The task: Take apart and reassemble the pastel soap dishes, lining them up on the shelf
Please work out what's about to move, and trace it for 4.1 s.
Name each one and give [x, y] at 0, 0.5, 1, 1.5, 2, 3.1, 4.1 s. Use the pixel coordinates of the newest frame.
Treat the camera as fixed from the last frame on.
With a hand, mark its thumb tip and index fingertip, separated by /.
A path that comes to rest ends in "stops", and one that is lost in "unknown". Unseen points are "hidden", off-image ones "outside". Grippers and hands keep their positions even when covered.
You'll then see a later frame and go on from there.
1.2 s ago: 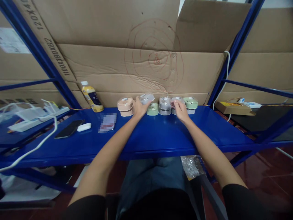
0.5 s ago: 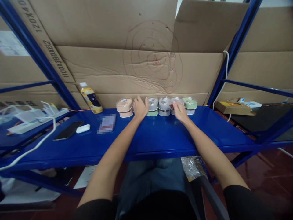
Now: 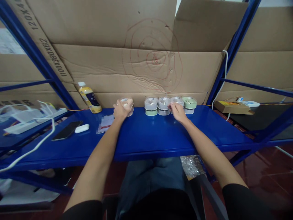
pink soap dish base: [127, 105] [135, 106] [138, 103] [157, 127] stops
clear soap dish lid: [126, 101] [134, 103] [136, 99] [157, 123] [171, 112] [174, 116] [156, 122]
pink soap dish with clear lid: [130, 112] [137, 114] [136, 113] stops
left hand: [133, 109]/[121, 102] [141, 111]/[130, 104] [141, 111]/[129, 95] [157, 137]/[157, 115] [153, 128]/[156, 125] [150, 129]/[152, 124] [157, 134]/[153, 115]
right hand: [171, 102]/[167, 108] [169, 102]/[167, 109] [166, 105]/[165, 108] [156, 134]/[151, 118] [166, 117]/[168, 108] [170, 124]/[171, 115] [157, 133]/[152, 117]

